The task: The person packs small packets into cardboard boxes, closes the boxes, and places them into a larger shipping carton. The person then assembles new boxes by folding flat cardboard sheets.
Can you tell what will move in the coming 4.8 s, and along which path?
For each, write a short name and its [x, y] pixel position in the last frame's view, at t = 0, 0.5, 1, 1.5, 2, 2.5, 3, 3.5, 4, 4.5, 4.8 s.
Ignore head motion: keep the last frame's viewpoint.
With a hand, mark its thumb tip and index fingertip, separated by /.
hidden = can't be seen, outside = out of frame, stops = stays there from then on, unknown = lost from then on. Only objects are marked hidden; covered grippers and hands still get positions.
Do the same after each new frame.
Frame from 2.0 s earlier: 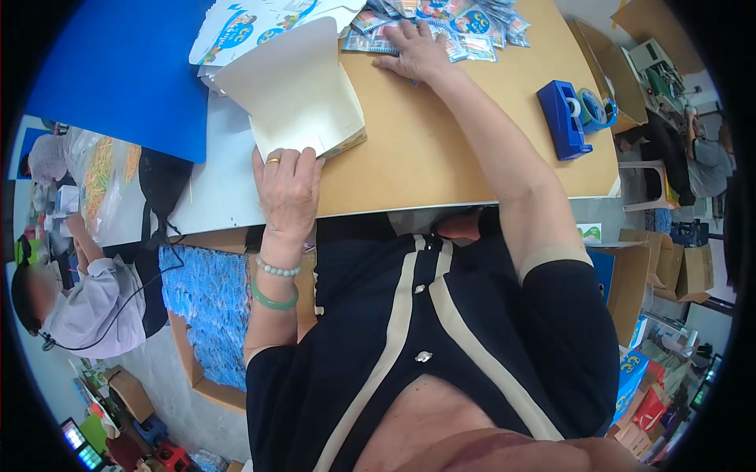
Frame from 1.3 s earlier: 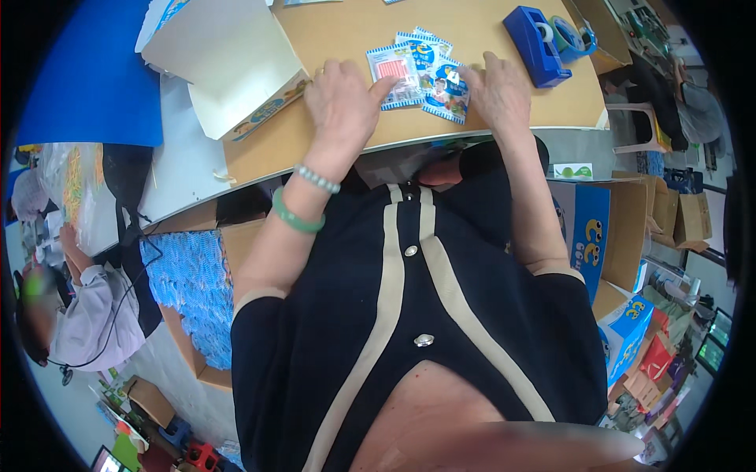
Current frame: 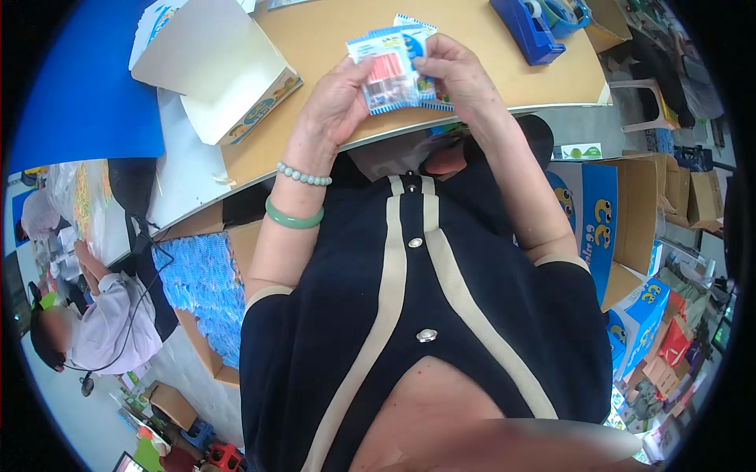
stack of blue-and-white candy packets: [385, 73] [362, 75] [367, 76] [355, 60] [337, 64] [291, 88] [317, 83] [313, 79] [305, 62] [303, 68] [301, 76]
blue-and-white candy packet: [437, 97] [440, 93] [420, 56] [395, 47] hidden hidden hidden hidden hidden hidden hidden
blue-and-white candy packet: [416, 28] [416, 28] [388, 49] hidden hidden hidden hidden hidden hidden hidden hidden
blue-and-white candy packet: hidden hidden hidden hidden outside [405, 1] [420, 30] [345, 10] outside hidden hidden
left hand: [373, 50]/[389, 47] [349, 59]/[360, 56] [360, 67]/[366, 59] [362, 54]/[359, 46] [335, 56]/[329, 46] [285, 79]/[283, 68] [309, 75]/[312, 66] [307, 70]/[308, 61] [302, 54]/[296, 46] [299, 56]/[296, 49] [294, 66]/[298, 56]
right hand: [415, 59]/[420, 62] [461, 85]/[434, 76] [429, 43]/[408, 30] [398, 38]/[395, 31] [344, 48]/[342, 56] [376, 41]/[369, 16] [423, 29]/[429, 16] [360, 11]/[369, 5] outside [322, 48]/[324, 50] [377, 49]/[395, 42]

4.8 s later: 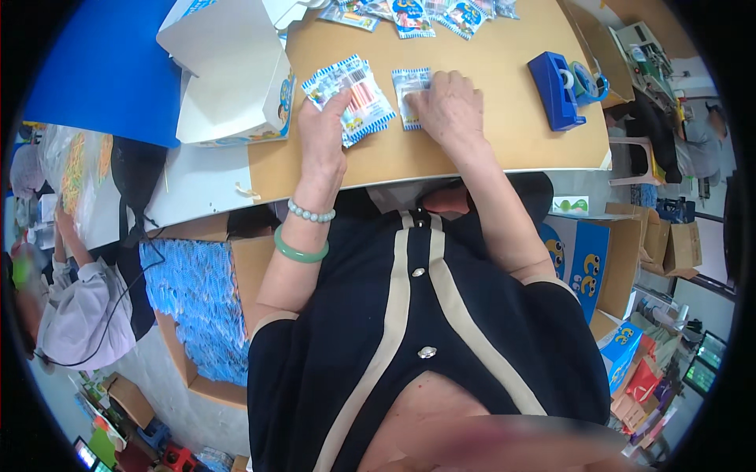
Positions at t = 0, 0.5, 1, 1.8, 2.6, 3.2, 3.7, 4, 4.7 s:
stack of blue-and-white candy packets: [350, 100] [355, 104] [361, 81] [366, 93] [374, 115] [376, 108] [375, 101] [377, 100] [376, 109]
blue-and-white candy packet: [413, 98] [411, 22] [401, 67] hidden hidden hidden hidden hidden hidden
blue-and-white candy packet: hidden hidden hidden hidden [454, 91] [444, 67] [370, 81] hidden hidden
bunch of blue-and-white candy packets: hidden hidden hidden hidden hidden hidden [477, 54] [470, 46] [441, 33]
left hand: [346, 89]/[350, 79] [349, 92]/[350, 81] [371, 65]/[366, 58] [370, 80]/[365, 71] [384, 107]/[374, 91] [387, 94]/[372, 81] [392, 86]/[379, 77] [388, 87]/[381, 78] [385, 95]/[375, 84]
right hand: [422, 91]/[439, 88] [412, 25]/[429, 18] [385, 68]/[388, 53] [418, 16]/outside [459, 96]/[462, 92] [444, 67]/[443, 58] [399, 93]/[400, 92] [474, 50]/[487, 54] [432, 34]/[443, 25]

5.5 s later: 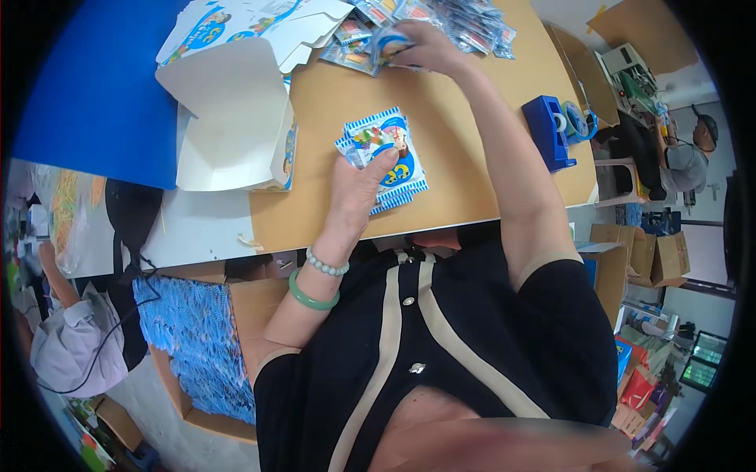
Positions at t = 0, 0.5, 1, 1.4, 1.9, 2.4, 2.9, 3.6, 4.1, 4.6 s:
white cardboard display box with lid: [230, 118] [230, 118] [230, 118] [230, 118] [230, 118] [294, 161] [279, 192] [281, 236] [344, 190] [344, 190]
stack of blue-and-white candy packets: [384, 159] [378, 159] [382, 161] [384, 154] [220, 127] [275, 124] [239, 133] [206, 237] [249, 156] [284, 115]
bunch of blue-and-white candy packets: [391, 48] [430, 91] [441, 42] [486, 100] [442, 122] [407, 151] [278, 113] [294, 142] [359, 134] [343, 104]
left hand: [397, 149]/[392, 135] [395, 149]/[393, 136] [395, 148]/[389, 133] [394, 137]/[391, 124] [231, 104]/[231, 85] [298, 107]/[293, 107] [255, 105]/[252, 96] [206, 206]/[210, 185] [253, 125]/[253, 115] [296, 84]/[299, 83]
right hand: [399, 50]/[400, 31] [430, 103]/[428, 85] [439, 51]/[436, 28] [479, 114]/[482, 89] [447, 124]/[437, 102] [411, 146]/[394, 124] [264, 109]/[266, 86] [272, 101]/[253, 73] [349, 137]/[345, 99] [310, 96]/[316, 89]

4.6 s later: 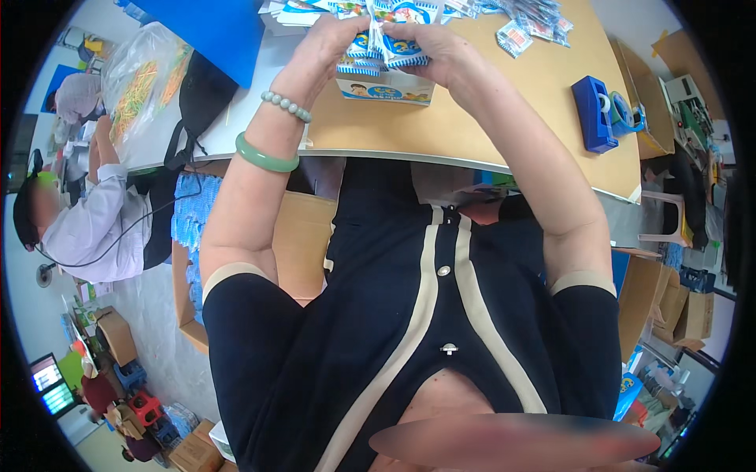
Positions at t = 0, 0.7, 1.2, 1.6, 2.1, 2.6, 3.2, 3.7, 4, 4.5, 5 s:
stack of blue-and-white candy packets: [357, 38] [380, 69] hidden hidden hidden hidden [374, 52] stops
bunch of blue-and-white candy packets: [405, 33] [410, 53] [409, 48] [408, 45] [407, 41] [406, 42] [401, 55] [407, 62] [421, 55] [419, 53] [367, 62]
left hand: [370, 17]/[373, 21] [401, 45]/[392, 50] [397, 34]/[382, 38] [396, 30]/[383, 37] [407, 52]/[388, 49] [394, 53]/[383, 54] [378, 91]/[380, 84] [366, 104]/[374, 91] [406, 79]/[408, 70] [407, 91]/[406, 80] [426, 80]/[432, 72]
right hand: [380, 25]/[386, 26] [395, 42]/[417, 28] [414, 45]/[427, 28] [423, 60]/[421, 57] [420, 58]/[422, 58] [409, 56]/[419, 53] [411, 56]/[415, 54] [408, 51]/[409, 48] [450, 42]/[453, 43] [419, 51]/[418, 48] [496, 32]/[496, 31]

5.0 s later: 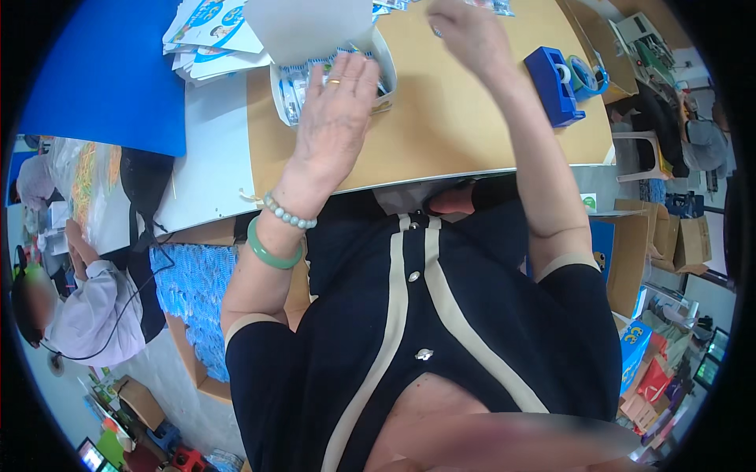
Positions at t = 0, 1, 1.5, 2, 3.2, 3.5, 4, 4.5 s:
stack of blue-and-white candy packets: hidden hidden hidden [385, 70] [387, 61] [382, 72] [383, 89] [414, 101]
blue-and-white candy packet: [455, 22] [455, 22] [455, 22] [455, 22] [464, 34] [463, 40] [447, 79] [450, 97]
left hand: [363, 100]/[368, 89] [355, 113]/[359, 105] [303, 159]/[301, 157] [307, 117]/[301, 104] [386, 64]/[384, 55] [386, 65]/[379, 51] [373, 72]/[378, 67] [407, 81]/[420, 73]
right hand: [432, 22]/[432, 20] [359, 76]/[356, 74] [339, 0]/outside [408, 105]/[402, 73] [471, 35]/[474, 29] [460, 31]/[456, 24] [454, 84]/[452, 61] [448, 87]/[439, 74]

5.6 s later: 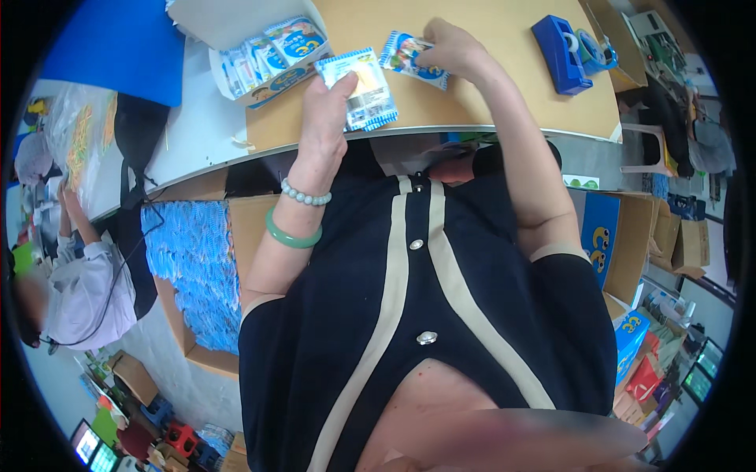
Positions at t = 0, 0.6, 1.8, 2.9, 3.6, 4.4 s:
stack of blue-and-white candy packets: [358, 90] [395, 39] [377, 70] [380, 74] [380, 70] [383, 66]
blue-and-white candy packet: [415, 59] [406, 38] hidden hidden hidden hidden
blue-and-white candy packet: hidden hidden [457, 19] [464, 29] [494, 54] [467, 13]
left hand: [351, 72]/[355, 66] [398, 24]/[398, 15] [382, 61]/[373, 51] [384, 63]/[375, 50] [386, 59]/[377, 48] [386, 53]/[379, 45]
right hand: [427, 59]/[431, 41] [400, 37]/[402, 33] [452, 42]/[452, 21] [466, 25]/[462, 10] [496, 53]/[509, 47] [475, 16]/[467, 6]

